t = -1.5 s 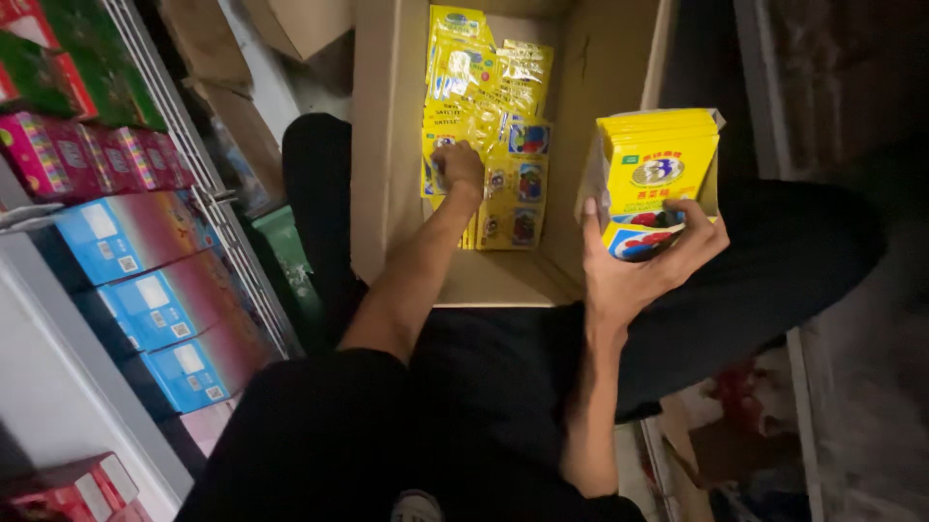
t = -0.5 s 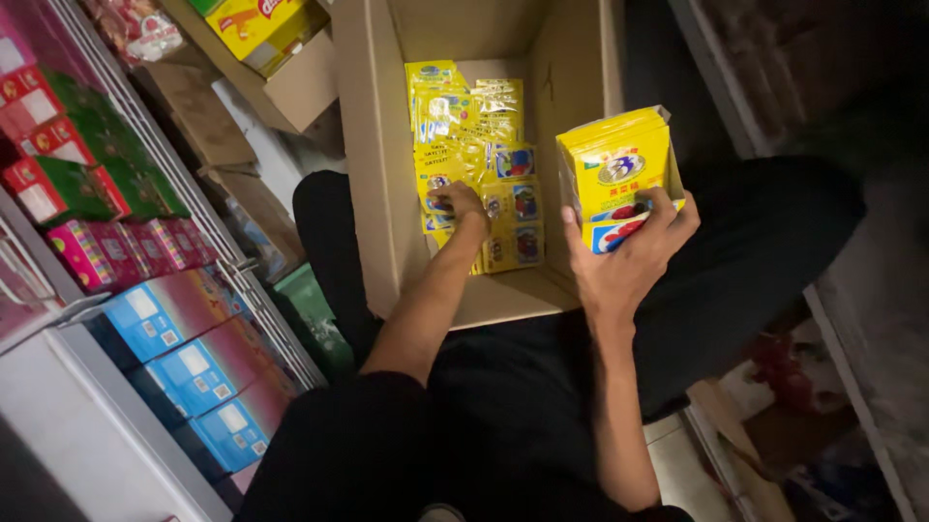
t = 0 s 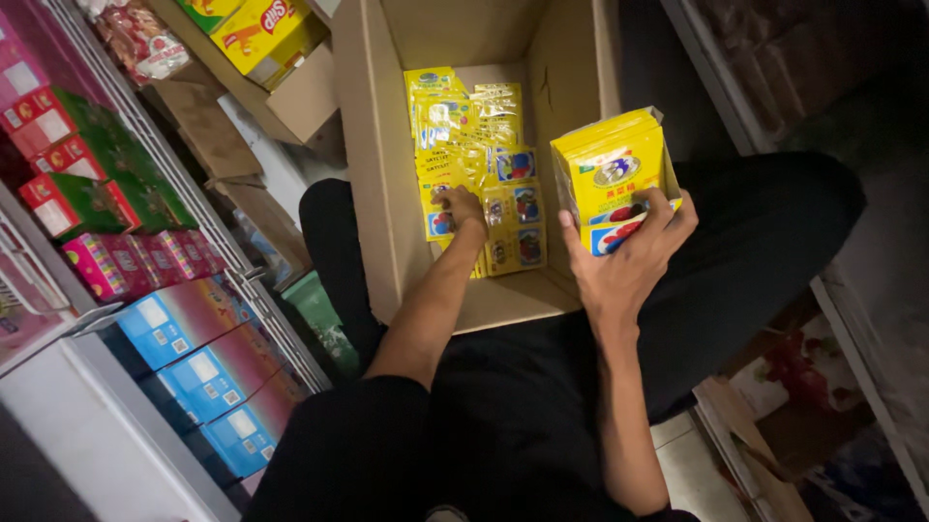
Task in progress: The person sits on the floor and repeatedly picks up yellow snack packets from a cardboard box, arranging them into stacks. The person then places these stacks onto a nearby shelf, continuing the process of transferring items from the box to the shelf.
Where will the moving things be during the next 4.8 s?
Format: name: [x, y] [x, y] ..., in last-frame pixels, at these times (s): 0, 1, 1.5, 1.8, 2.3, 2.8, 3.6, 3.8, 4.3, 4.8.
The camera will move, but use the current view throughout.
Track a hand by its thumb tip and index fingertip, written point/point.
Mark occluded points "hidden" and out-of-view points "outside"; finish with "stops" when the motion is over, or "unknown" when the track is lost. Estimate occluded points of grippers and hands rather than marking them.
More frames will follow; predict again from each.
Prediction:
yellow snack packet: hidden hidden hidden [463, 224] [460, 202] [498, 216] [503, 233] [514, 239] [513, 247] [523, 250]
left hand: [451, 225]/[455, 210] [475, 230]/[467, 216] [494, 238]/[485, 225] [496, 242]/[486, 234] [497, 208]/[498, 196] [491, 187]/[498, 161] [494, 218]/[496, 189] [493, 217]/[492, 188] [482, 234]/[480, 202] [469, 239]/[475, 208]
right hand: [565, 213]/[649, 188] [559, 222]/[646, 198] [563, 225]/[650, 202] [568, 225]/[653, 201] [575, 222]/[662, 203] [575, 219]/[661, 200] [573, 209]/[658, 187] stops

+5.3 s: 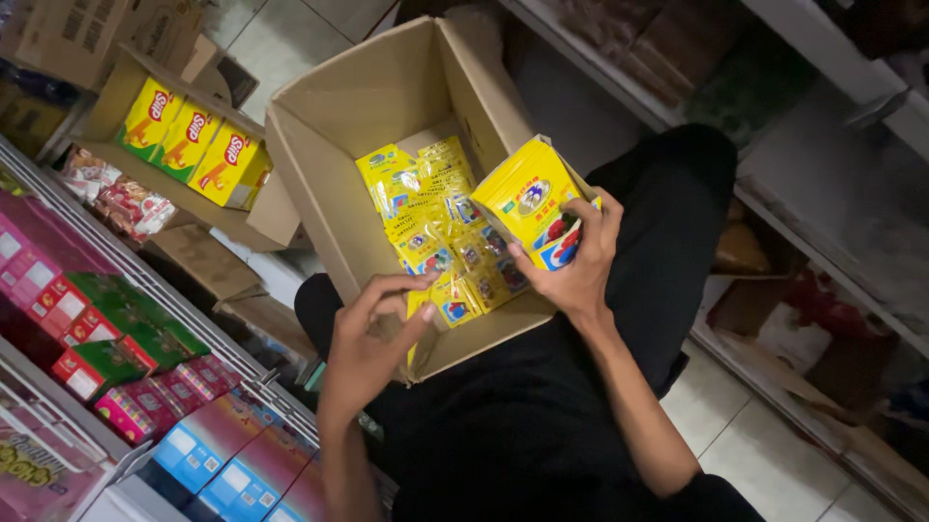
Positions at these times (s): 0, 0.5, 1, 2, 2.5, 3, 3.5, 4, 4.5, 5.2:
yellow display carton of packets: [537, 204] [537, 204] [526, 206] [523, 214] [524, 212] [501, 242] [496, 252] [492, 243] [480, 240] [493, 215]
yellow snack packet: [417, 322] [448, 294] [439, 306] [464, 309] [444, 258] [401, 247] [450, 219] [465, 231] [471, 240] hidden
left hand: [431, 309]/[423, 280] [404, 285]/[398, 264] [433, 280]/[427, 262] [455, 270]/[445, 238] [429, 256]/[423, 226] [372, 248]/[347, 218] [517, 243]/[516, 209] [481, 241]/[449, 176] [485, 246]/[440, 166] [372, 156]/[375, 169]
right hand: [517, 245]/[571, 202] [513, 246]/[568, 203] [503, 249]/[557, 207] [501, 255]/[554, 211] [502, 254]/[554, 213] [493, 276]/[529, 227] [486, 267]/[518, 220] [483, 275]/[510, 223] [475, 271]/[513, 221] [471, 260]/[509, 222]

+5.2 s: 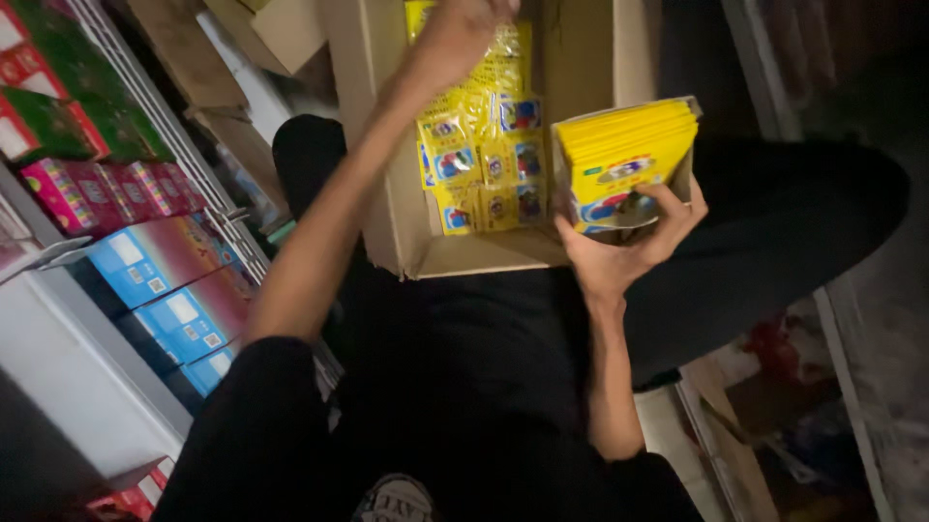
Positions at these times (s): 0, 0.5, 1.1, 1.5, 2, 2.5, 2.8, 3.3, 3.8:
yellow display carton of packets: [624, 168] [643, 163] [642, 172] [642, 176] [628, 195] [612, 186] [650, 206] [719, 432] [651, 505]
yellow snack packet: hidden hidden hidden hidden hidden hidden [548, 146] [592, 229] [632, 324]
left hand: [496, 11]/[485, 28] [489, 159]/[485, 153] [480, 157]/[492, 142] [485, 162]/[494, 146] [494, 153]/[491, 138] [570, 134]/[585, 114] [559, 162]/[583, 122] [581, 223]/[605, 183] [616, 322]/[651, 290]
right hand: [563, 201]/[641, 187] [571, 192]/[649, 188] [572, 196]/[649, 194] [578, 202]/[650, 197] [576, 227]/[653, 215] [571, 224]/[639, 205] [597, 245]/[670, 231] [645, 445]/[777, 465] [586, 521]/outside

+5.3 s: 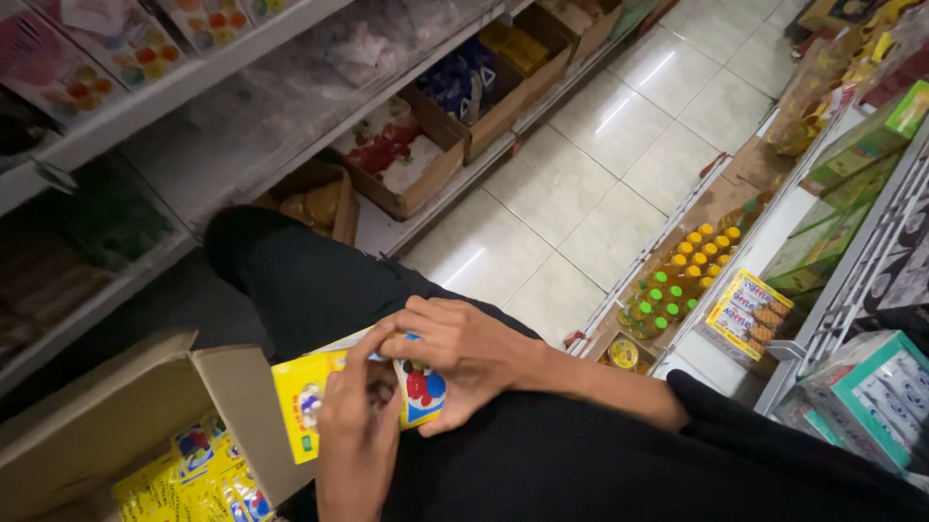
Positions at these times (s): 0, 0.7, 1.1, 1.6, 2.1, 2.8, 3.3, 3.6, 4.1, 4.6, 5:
yellow display carton of packets: [370, 391] [250, 382] [192, 418] [175, 323] [164, 247] [128, 307] [124, 337] [135, 339] [150, 369] [218, 381] [216, 376]
large open cardboard box: [152, 442] [152, 442] [152, 442] [152, 442] [152, 442] [102, 487] [114, 491] [136, 489] [161, 494] stops
yellow snack packet: [319, 403] [206, 410] [184, 425] hidden hidden hidden hidden hidden hidden hidden hidden
left hand: [397, 394]/[384, 329] [241, 417]/[80, 439] [232, 411]/[100, 421] [200, 400]/[97, 411] [238, 380]/[175, 371] [204, 414]/[164, 400] [278, 413]/[241, 395] [317, 412]/[285, 392] [215, 431]/[213, 433] [304, 425]/[261, 454] [299, 426]/[272, 442]
right hand: [420, 426]/[387, 354] [328, 402]/[286, 326] [262, 434]/[188, 389] [238, 348]/[204, 292] [218, 286]/[190, 223] [188, 333]/[134, 269] [175, 371]/[122, 307] [186, 367]/[129, 310] [191, 392]/[164, 352] [252, 404]/[210, 363] [254, 400]/[212, 350]

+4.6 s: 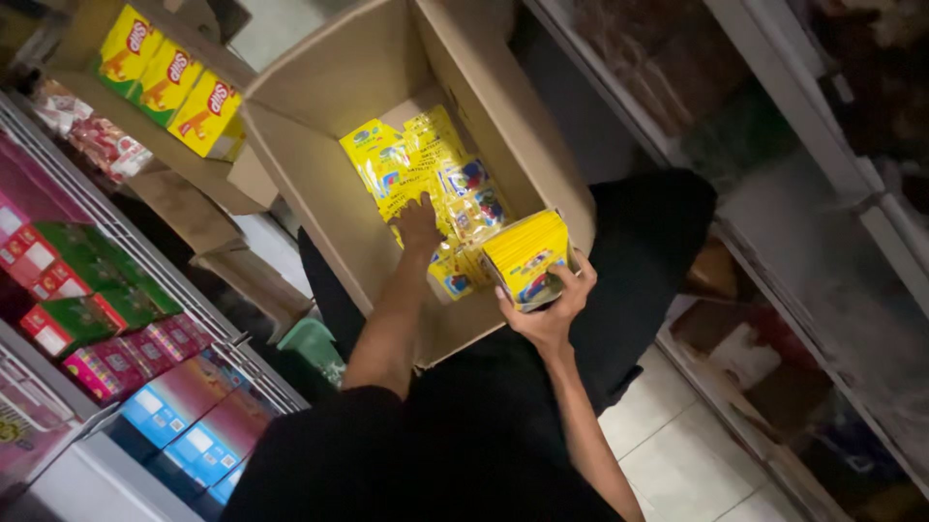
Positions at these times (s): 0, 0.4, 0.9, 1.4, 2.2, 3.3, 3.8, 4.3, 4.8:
yellow display carton of packets: [531, 261] [535, 256] [531, 252] [537, 238] [544, 242] [567, 177] [486, 119] [452, 111] [449, 126]
large open cardboard box: [418, 177] [418, 177] [419, 181] [441, 166] [447, 173] [439, 184] [473, 173] stops
left hand: [444, 236]/[424, 196] [444, 231]/[432, 204] [487, 277]/[483, 265] [506, 270]/[511, 254] [379, 248]/[358, 203] [406, 259]/[349, 210] [482, 153]/[474, 107] [450, 130]/[421, 94] [427, 144]/[423, 111]
right hand: [501, 284]/[553, 263] [504, 282]/[564, 262] [507, 280]/[561, 257] [516, 261]/[570, 249] [523, 270]/[573, 259] [550, 231]/[618, 207] [486, 174]/[536, 136] [474, 168]/[506, 57] [474, 178]/[496, 78]

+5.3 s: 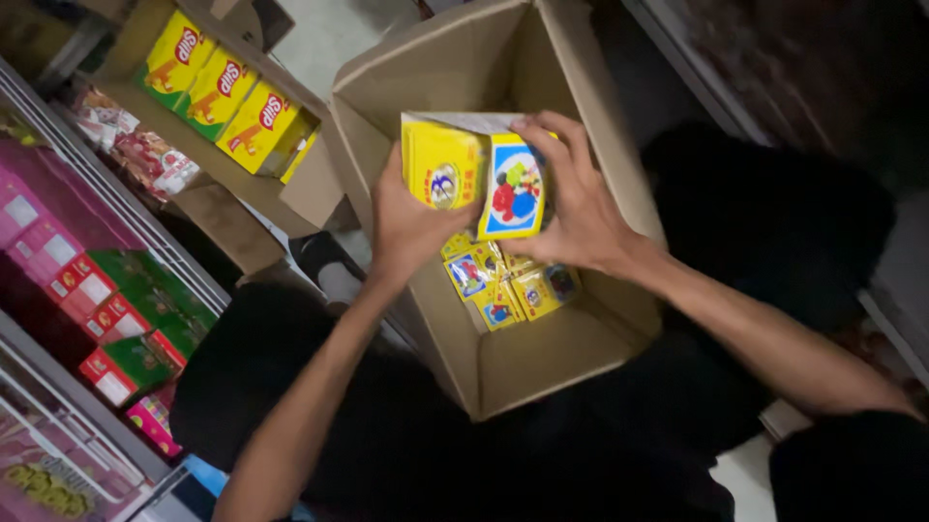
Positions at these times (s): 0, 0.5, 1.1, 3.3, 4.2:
yellow display carton of packets: [476, 174] [453, 147] [473, 145] hidden [510, 172]
left hand: [482, 201]/[444, 141] [440, 170]/[439, 149] [458, 180]/[447, 152] [431, 168]/[427, 169] [533, 319]/[537, 251]
right hand: [505, 245]/[521, 129] [515, 222]/[565, 95] [523, 225]/[547, 91] unknown

